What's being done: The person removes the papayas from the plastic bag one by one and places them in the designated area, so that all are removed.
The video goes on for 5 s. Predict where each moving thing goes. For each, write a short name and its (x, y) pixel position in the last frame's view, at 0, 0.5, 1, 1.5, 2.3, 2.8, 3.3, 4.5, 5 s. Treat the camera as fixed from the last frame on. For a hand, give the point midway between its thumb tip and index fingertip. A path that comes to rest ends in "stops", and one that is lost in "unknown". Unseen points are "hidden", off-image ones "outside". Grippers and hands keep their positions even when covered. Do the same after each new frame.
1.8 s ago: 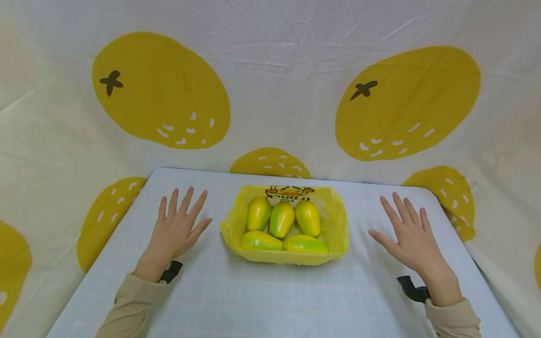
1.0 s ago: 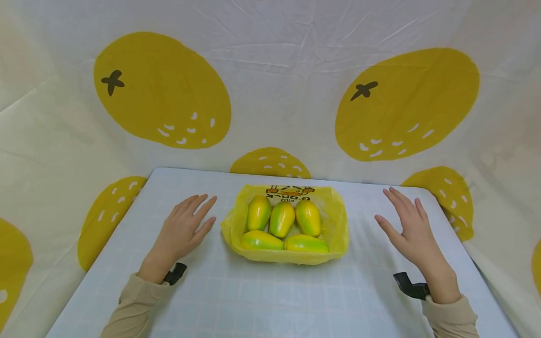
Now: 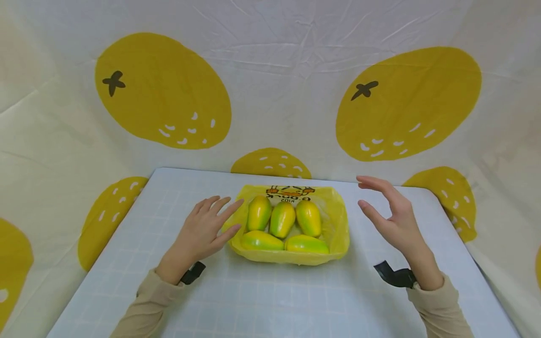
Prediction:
yellow-green papaya: (307, 245) (307, 245) (307, 245) (307, 245) (302, 247) (301, 245) (299, 243) (311, 224) (322, 218)
right hand: (363, 195) (329, 188) (289, 208) (282, 236) (298, 250) (298, 249) (297, 246) (309, 224) (327, 219)

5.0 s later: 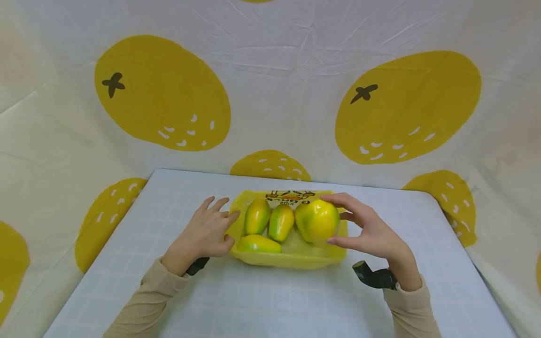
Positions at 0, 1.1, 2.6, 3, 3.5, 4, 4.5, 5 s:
yellow-green papaya: (320, 222) (377, 201) (368, 208) (363, 208) stops
right hand: (326, 222) (382, 190) (374, 199) (368, 201) (365, 202) (366, 204) (367, 203) (374, 197)

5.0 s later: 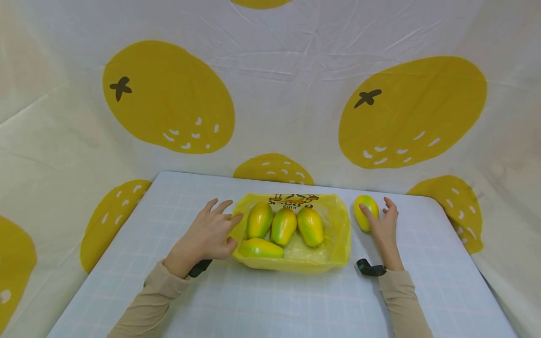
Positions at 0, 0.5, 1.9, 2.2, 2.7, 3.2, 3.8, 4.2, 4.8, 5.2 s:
right hand: (377, 202) (386, 195) (354, 190) (334, 190) (303, 200) (294, 214) (303, 220) (304, 230) (303, 238) (302, 239)

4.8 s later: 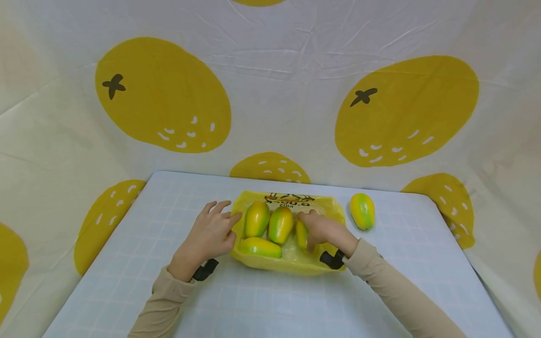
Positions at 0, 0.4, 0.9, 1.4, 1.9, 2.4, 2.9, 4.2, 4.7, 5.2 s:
yellow-green papaya: (303, 233) (302, 234) (302, 232) (306, 226) (313, 224) (318, 217) (330, 208) (396, 194) (402, 195) (404, 204)
right hand: (301, 236) (300, 238) (300, 232) (306, 227) (318, 226) (326, 220) (339, 212) (403, 197) (407, 197) (406, 204)

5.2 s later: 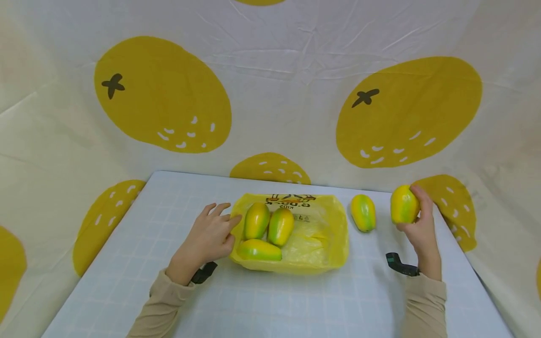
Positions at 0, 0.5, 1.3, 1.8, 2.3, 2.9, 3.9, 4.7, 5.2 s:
yellow-green papaya: (405, 206) (395, 213) (388, 214) stops
right hand: (407, 206) (397, 212) (391, 217) (391, 217) (391, 217) (391, 216) (396, 200) (381, 197) (362, 197)

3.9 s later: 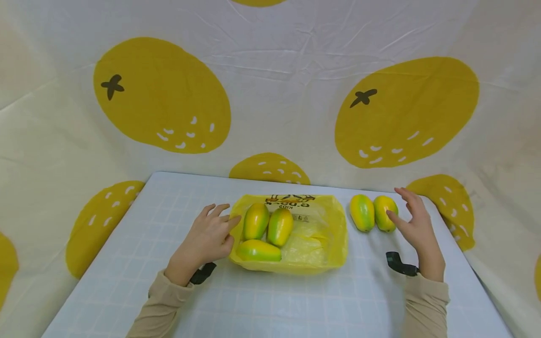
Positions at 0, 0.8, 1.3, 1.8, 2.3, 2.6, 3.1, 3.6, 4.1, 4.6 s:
right hand: (394, 200) (380, 196) (361, 197) (331, 202) (296, 209) (279, 216) (273, 218) (273, 224) (274, 227) (274, 230)

